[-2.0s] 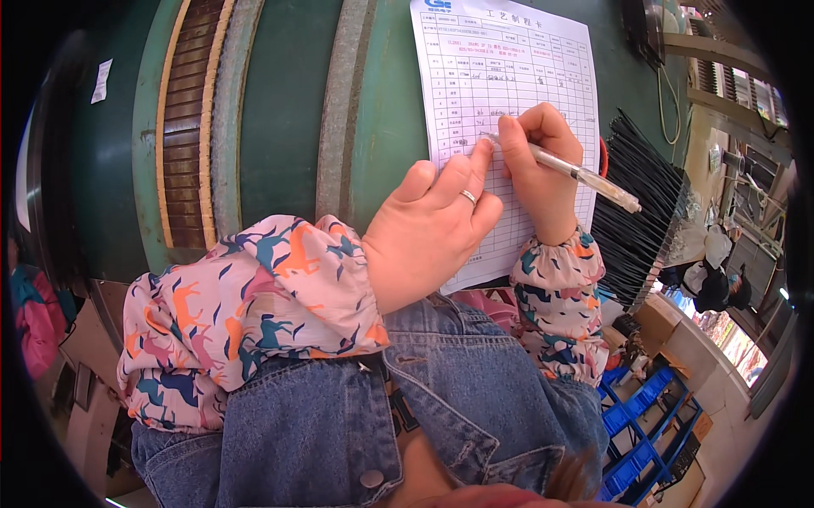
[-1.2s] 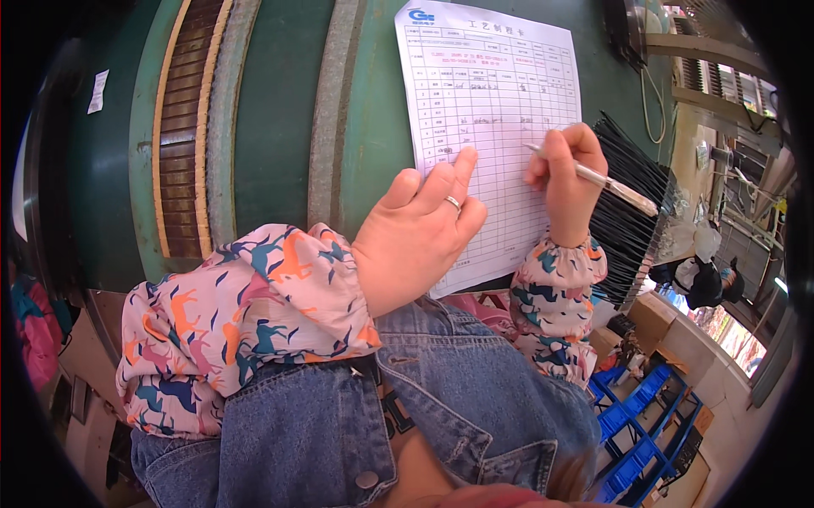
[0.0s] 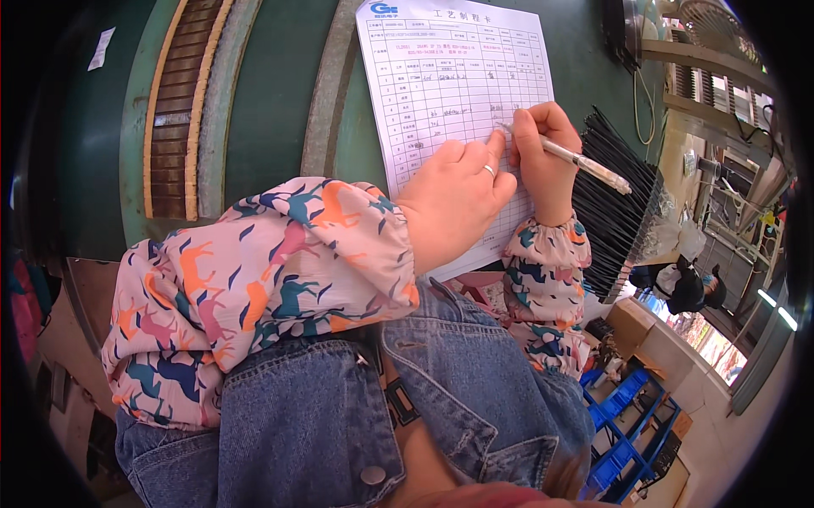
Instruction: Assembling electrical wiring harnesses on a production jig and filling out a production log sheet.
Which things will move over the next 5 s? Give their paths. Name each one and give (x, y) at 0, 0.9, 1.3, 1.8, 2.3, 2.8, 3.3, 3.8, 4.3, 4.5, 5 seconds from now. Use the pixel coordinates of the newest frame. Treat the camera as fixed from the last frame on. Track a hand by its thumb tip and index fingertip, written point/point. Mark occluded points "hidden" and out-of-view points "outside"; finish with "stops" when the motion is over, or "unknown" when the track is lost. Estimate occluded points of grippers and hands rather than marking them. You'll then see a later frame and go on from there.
clear white pen: (568, 156) (576, 159) (580, 160) (586, 157) (587, 159) (586, 157) (589, 155) (580, 150) (548, 177) (526, 179) (538, 240)
white printed log sheet: (460, 124) (460, 124) (460, 124) (460, 124) (460, 124) (460, 124) (460, 124) (485, 142) (576, 28) (602, 123) (602, 123)
left hand: (470, 203)/(482, 183) (472, 200)/(483, 181) (471, 201)/(483, 181) (485, 202)/(489, 175) (484, 202)/(486, 178) (486, 202)/(488, 177) (483, 199)/(487, 174) (406, 54)/(395, 3) outside unknown

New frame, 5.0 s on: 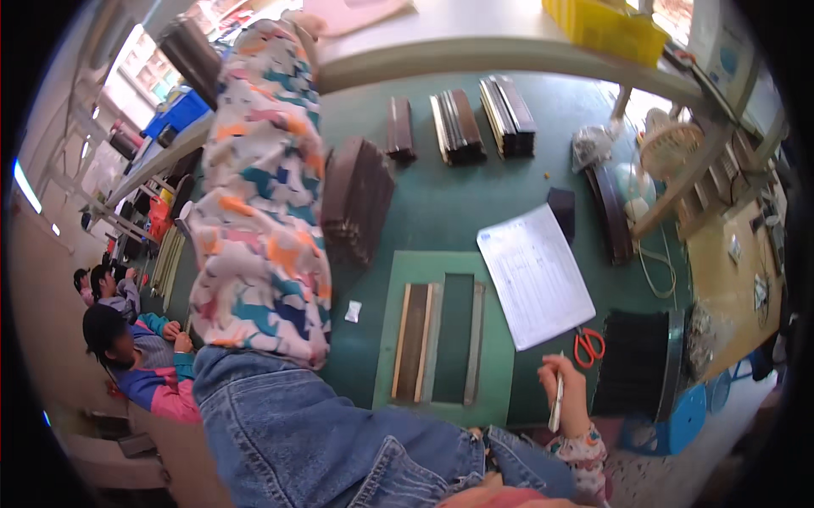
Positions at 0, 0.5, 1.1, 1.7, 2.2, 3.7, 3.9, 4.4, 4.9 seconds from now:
clear white pen: (557, 396) (581, 393) (576, 424) (587, 417) (548, 451) (592, 353) (582, 350) stops
pink-covered notebook: (354, 13) (476, 315) (549, 385) (556, 374) (512, 394) (515, 375) stops
left hand: (297, 17)/(283, 16) (422, 323)/(409, 295) (509, 403)/(503, 373) (524, 445)/(532, 412) (451, 389)/(462, 379) (522, 399)/(528, 387) (540, 381)/(542, 369) (543, 388)/(543, 379) (544, 391)/(544, 384)
right hand: (544, 372)/(544, 363) (582, 374)/(561, 346) (589, 397)/(592, 392) (587, 399)/(594, 402) (536, 438)/(557, 419) (556, 351)/(555, 351) (551, 344)/(553, 345) stops

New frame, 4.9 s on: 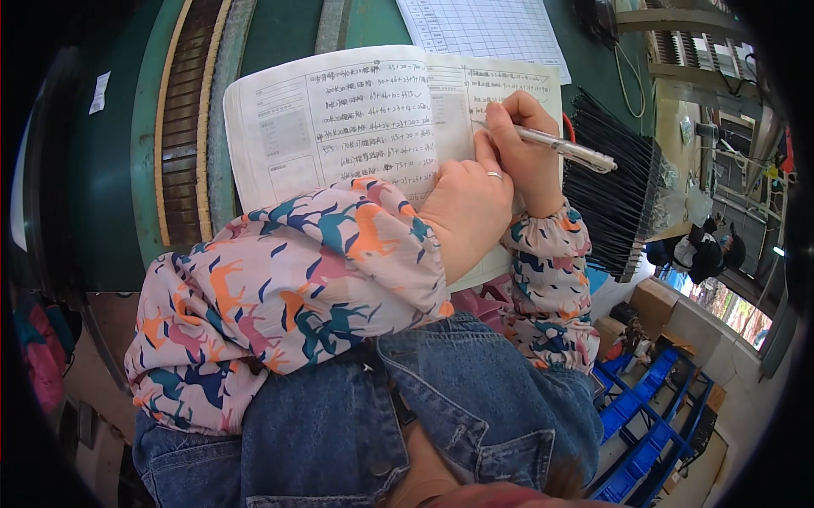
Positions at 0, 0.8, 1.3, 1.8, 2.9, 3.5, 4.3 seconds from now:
clear white pen: (552, 142) (551, 141) (593, 163) (606, 156) (553, 146) stops
left hand: (475, 203)/(475, 189) (476, 198)/(476, 182) (472, 194)/(471, 177) (473, 188)/(473, 172) (477, 194)/(474, 181) (480, 189)/(480, 173) (483, 185)/(481, 168)
right hand: (487, 107)/(494, 124) (492, 107)/(498, 126) (549, 114)/(548, 136) (587, 118)/(584, 135) (489, 112)/(503, 129) (496, 116)/(504, 130) (501, 112)/(505, 127)

